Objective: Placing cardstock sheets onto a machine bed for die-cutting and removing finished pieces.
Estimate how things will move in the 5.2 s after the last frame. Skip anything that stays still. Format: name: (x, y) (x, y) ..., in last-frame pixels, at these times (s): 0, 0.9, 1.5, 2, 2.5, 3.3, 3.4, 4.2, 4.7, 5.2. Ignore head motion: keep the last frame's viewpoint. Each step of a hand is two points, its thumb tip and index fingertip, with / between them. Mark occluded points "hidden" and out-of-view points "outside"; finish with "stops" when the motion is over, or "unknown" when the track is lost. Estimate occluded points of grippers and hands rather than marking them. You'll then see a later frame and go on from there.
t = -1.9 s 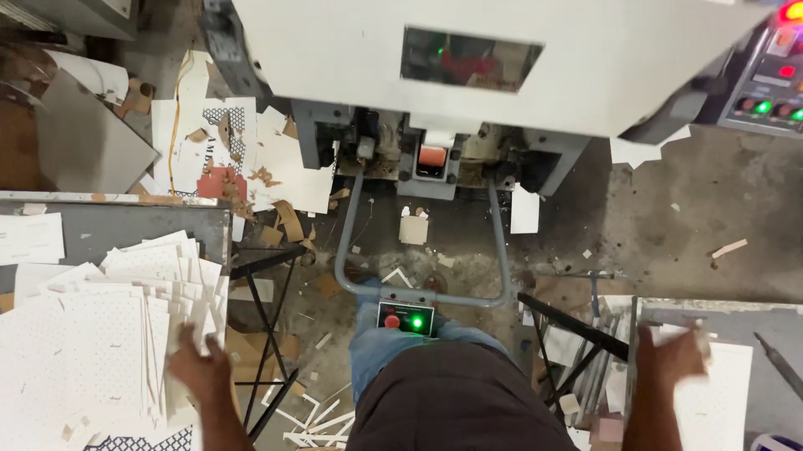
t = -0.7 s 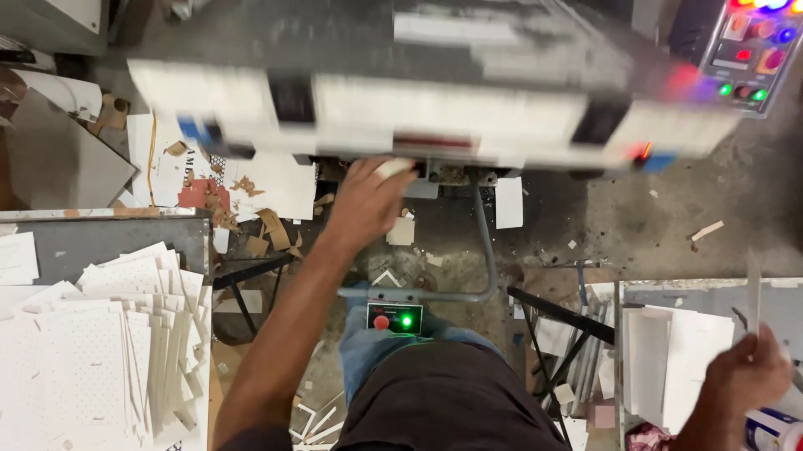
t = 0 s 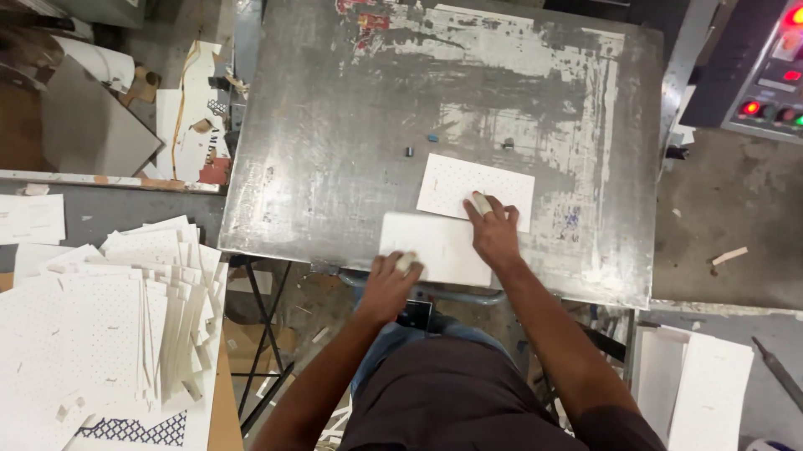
white dotted cardstock sheet: (435, 248) (57, 336) (110, 339) (110, 339) (110, 339) (110, 339) (110, 339) hidden hidden hidden
white dotted cardstock sheet: (476, 193) (463, 177) hidden hidden hidden (471, 192) (461, 212) (174, 264) (115, 323) (107, 333)
white dotted cardstock sheet: (710, 392) (710, 392) (710, 392) (708, 403) (712, 406) (605, 183) (539, 178) (460, 182) (498, 110) hidden
left hand: (412, 286)/(417, 261) (84, 386)/(92, 379) (169, 351)/(150, 353) (294, 291)/(290, 275) (339, 266)/(343, 251) (462, 253)/(451, 209) (455, 277)/(444, 230) (152, 318)/(160, 305) (162, 347)/(143, 350) (232, 309)/(219, 294)
right hand: (483, 223)/(469, 202) (449, 201)/(460, 168) (583, 206)/(586, 199) (661, 417)/(671, 425) (665, 411)/(679, 416) (614, 218)/(618, 204) (551, 215)/(540, 196) (463, 216)/(459, 188) (516, 155)/(522, 129) (642, 358)/(711, 375)

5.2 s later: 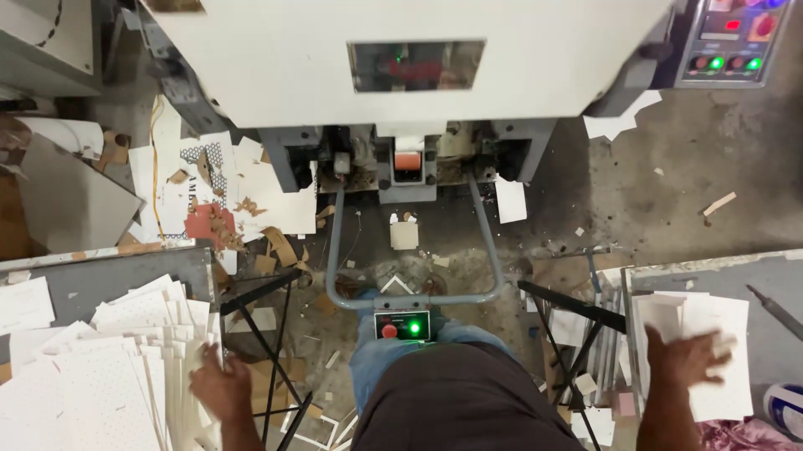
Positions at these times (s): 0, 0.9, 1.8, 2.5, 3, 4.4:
white dotted cardstock sheet: hidden hidden (414, 251) (159, 322) (102, 423) (97, 411)
white dotted cardstock sheet: (718, 355) (741, 361) (450, 198) (423, 187) (416, 137) hidden
white dotted cardstock sheet: hidden hidden (706, 351) (706, 351) (706, 351) (717, 365)
left hand: (229, 354)/(214, 343) (331, 303)/(330, 283) (420, 301)/(413, 264) (146, 381)/(146, 346) (175, 445)/(136, 429) (307, 310)/(307, 290)
right hand: (648, 325)/(719, 329) (717, 382)/(717, 392) (478, 221)/(460, 199) (442, 216)/(430, 192) (438, 162)/(441, 132) (731, 377)/(727, 376)

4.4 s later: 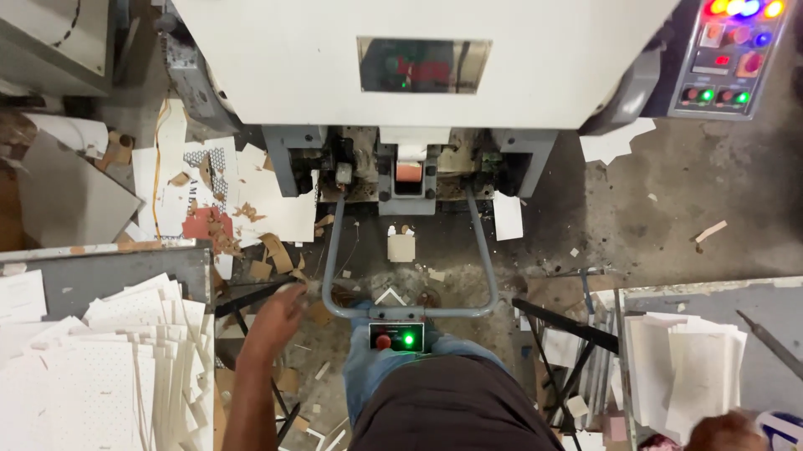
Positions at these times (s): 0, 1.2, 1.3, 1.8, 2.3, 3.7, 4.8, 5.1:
white dotted cardstock sheet: hidden (392, 287) (368, 292) (72, 366) (86, 396) stops
white dotted cardstock sheet: (709, 382) (434, 194) (433, 192) (436, 191) (438, 89) hidden (390, 285) (297, 284)
white dotted cardstock sheet: hidden (701, 363) (701, 363) (701, 363) (701, 363) hidden (436, 190) (436, 189)
left hand: (305, 307)/(305, 287) (368, 319)/(378, 290) (347, 314)/(359, 293) (66, 423)/(67, 402) (161, 413)/(132, 415) (332, 249)/(337, 232) (373, 310)/(385, 288) (271, 319)/(284, 291)
right hand: (723, 396)/(719, 395) (451, 221)/(439, 206) (449, 221)/(439, 205) (435, 219)/(437, 189) (598, 185)/(607, 165) (800, 358)/outside (454, 217)/(438, 205) (450, 218)/(435, 204)

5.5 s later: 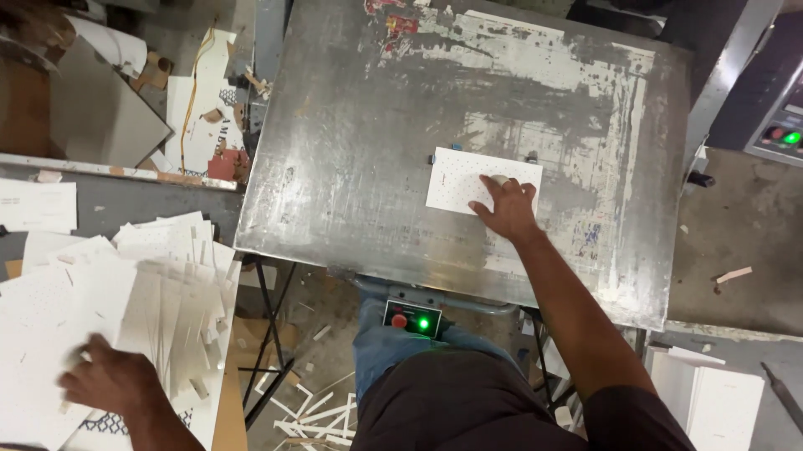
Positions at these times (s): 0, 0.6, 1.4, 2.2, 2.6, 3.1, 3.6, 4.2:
white dotted cardstock sheet: (85, 319) (109, 325) (109, 325) (109, 325) (109, 325) (109, 325) hidden hidden
white dotted cardstock sheet: (484, 183) hidden hidden (514, 142) (472, 245) (349, 274) (96, 322) (103, 329)
white dotted cardstock sheet: (723, 411) (723, 411) (723, 427) (783, 308) (521, 205) (481, 184) (485, 179) hidden
left hand: (113, 353)/(114, 345) (195, 321)/(177, 312) (290, 280)/(284, 261) (484, 204)/(491, 167) (452, 294)/(450, 252) (306, 292)/(323, 265) (144, 351)/(120, 342) (215, 315)/(203, 301)
right hand: (474, 204)/(485, 176) (686, 332)/(715, 329) (674, 427)/(677, 438) (760, 356)/(766, 347) (523, 231)/(513, 211) (483, 214)/(474, 196) (473, 197)/(485, 169) (675, 376)/(727, 393)

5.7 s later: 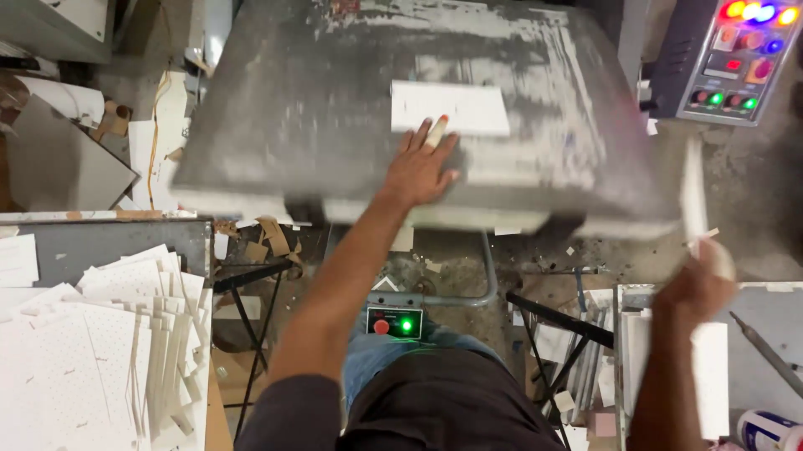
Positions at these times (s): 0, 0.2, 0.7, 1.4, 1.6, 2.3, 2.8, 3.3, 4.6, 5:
white dotted cardstock sheet: (449, 109) (441, 178) (376, 269) (41, 364) (59, 367) (59, 367) (59, 367) (59, 367) (59, 367) hidden
white dotted cardstock sheet: (694, 200) (544, 157) (439, 181) (440, 183) (442, 153) hidden hidden hidden (244, 274) (58, 382)
white dotted cardstock sheet: (710, 376) (710, 376) (710, 376) (710, 376) (710, 376) (697, 386) (690, 389) (798, 333) (429, 179) (430, 183)
left hand: (457, 175)/(454, 140) (445, 243)/(432, 200) (358, 300)/(374, 280) (101, 397)/(96, 389) (149, 387)/(129, 374) (234, 311)/(227, 289) (262, 292)/(262, 274) (379, 199)/(392, 184) (214, 311)/(217, 293) (116, 401)/(94, 399)
right hand: (712, 259)/(712, 248) (561, 192)/(567, 179) (450, 210)/(441, 195) (437, 201)/(444, 173) (493, 178)/(496, 157) (661, 397)/(672, 409) (651, 395)/(663, 403) (775, 382)/(772, 375) (441, 213)/(431, 191) (428, 202)/(435, 173)

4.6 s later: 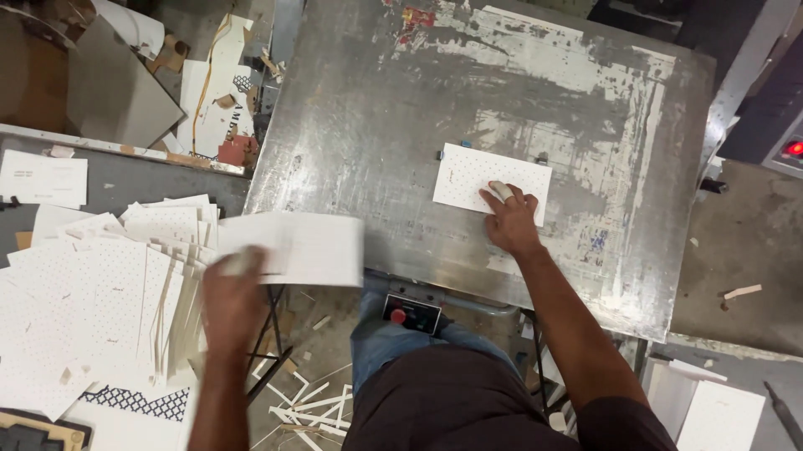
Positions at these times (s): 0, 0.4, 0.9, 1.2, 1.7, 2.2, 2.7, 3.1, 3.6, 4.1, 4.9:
white dotted cardstock sheet: (291, 248) (98, 314) (108, 307) (108, 307) (108, 307) (108, 307) (108, 307) (108, 307) (108, 307) hidden hidden
white dotted cardstock sheet: (492, 184) (491, 188) hidden hidden hidden hidden (508, 171) (445, 256) (268, 243) (112, 313) (112, 310)
white dotted cardstock sheet: (724, 417) (724, 417) (724, 417) (724, 417) (740, 449) outside (704, 219) (499, 193) (491, 185) (500, 161) hidden
left hand: (252, 275)/(257, 258) (145, 340)/(125, 334) (200, 310)/(178, 302) (262, 291)/(254, 274) (291, 281)/(289, 261) (374, 226)/(382, 207) (493, 228)/(491, 184) (415, 293)/(434, 265) (232, 270)/(240, 256) (167, 326)/(139, 319) (261, 280)/(254, 262)
right hand: (488, 217)/(482, 193) (476, 204)/(489, 174) (682, 344)/(712, 348) (664, 435)/outside (665, 439)/(680, 450) outside (688, 247)/(681, 249) (507, 226)/(494, 205) (493, 220)/(490, 192) (521, 190)/(530, 165) (684, 449)/outside

